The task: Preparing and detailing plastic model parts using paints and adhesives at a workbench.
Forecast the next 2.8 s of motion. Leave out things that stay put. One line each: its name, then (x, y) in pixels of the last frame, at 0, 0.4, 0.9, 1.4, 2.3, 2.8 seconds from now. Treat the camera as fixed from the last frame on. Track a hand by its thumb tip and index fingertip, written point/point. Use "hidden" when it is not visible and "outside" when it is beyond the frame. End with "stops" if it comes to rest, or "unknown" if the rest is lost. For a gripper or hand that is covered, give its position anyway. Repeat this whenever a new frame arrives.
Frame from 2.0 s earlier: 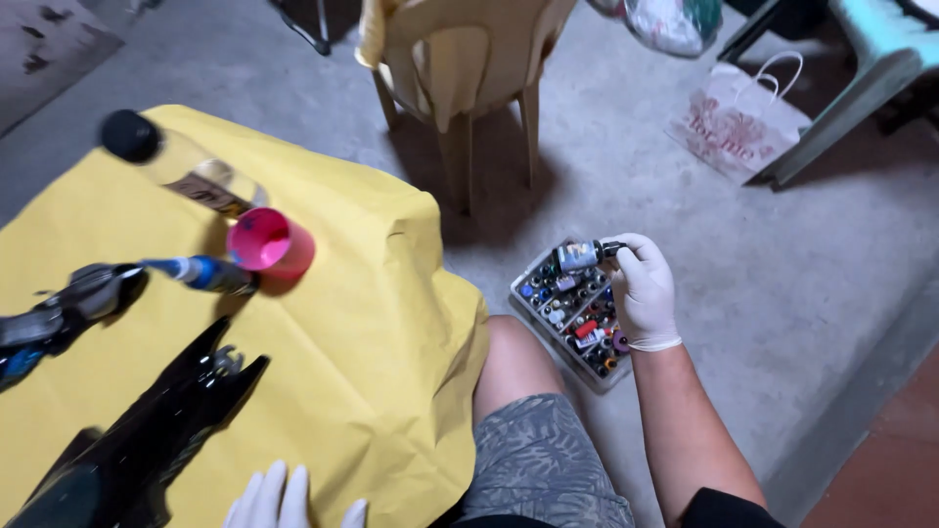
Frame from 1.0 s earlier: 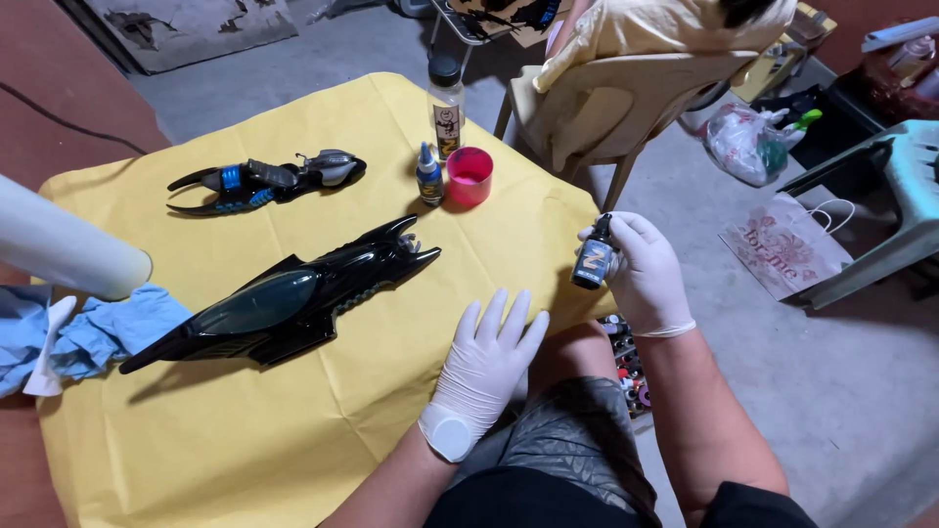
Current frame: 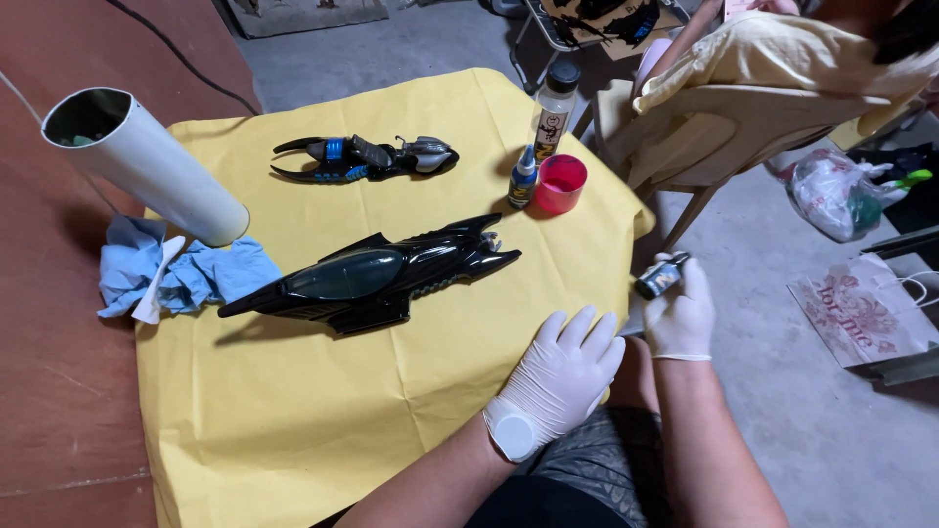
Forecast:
small black paint bottle: (660, 276) (585, 214) (522, 199) (512, 195) (512, 195) (505, 165)
left hand: (603, 373)/(613, 341) (593, 357)/(608, 342) (595, 366)/(609, 333) (594, 367)/(606, 332) (586, 370)/(602, 336) (597, 364)/(612, 334)
right hand: (691, 259)/(682, 258) (609, 194)/(608, 181) (540, 184)/(534, 176) (530, 164)/(534, 145) (484, 138)/(509, 109) (512, 155)/(516, 133)

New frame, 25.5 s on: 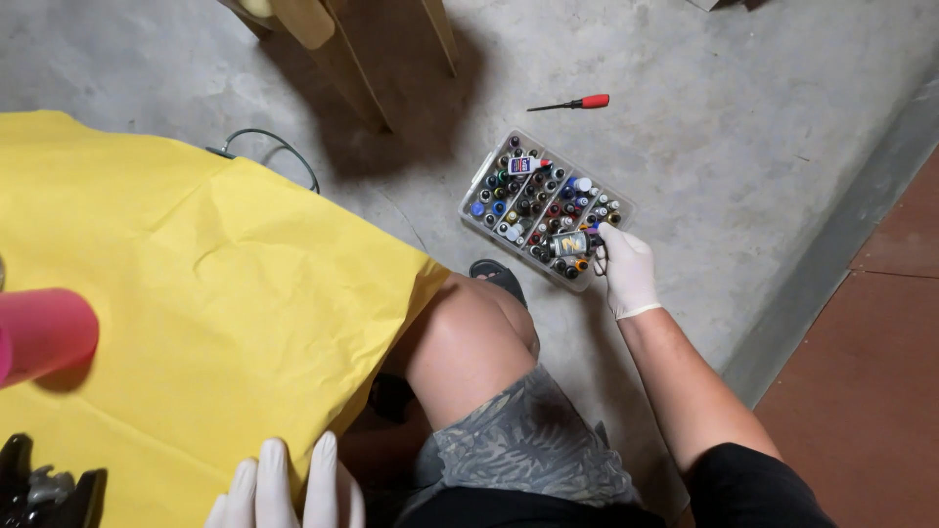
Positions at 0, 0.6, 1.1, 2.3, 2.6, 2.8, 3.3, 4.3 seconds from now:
small dark paint bottle with grey label: (574, 243) (577, 237) (186, 280) outside stops
small paint bottle with white label: hidden hidden hidden hidden hidden (566, 264) (580, 245) (337, 280)
left hand: (330, 468)/(327, 446) (320, 486)/(314, 448) outside/(277, 499) (337, 502)/(323, 465) (346, 478)/(328, 452) unknown
right hand: (601, 225)/(601, 243) (609, 213)/(613, 243) (223, 258)/(219, 265) (581, 192)/(584, 200) (585, 273)/(586, 266) (565, 266)/(569, 257) (608, 241)/(601, 252) (400, 260)/(380, 263)

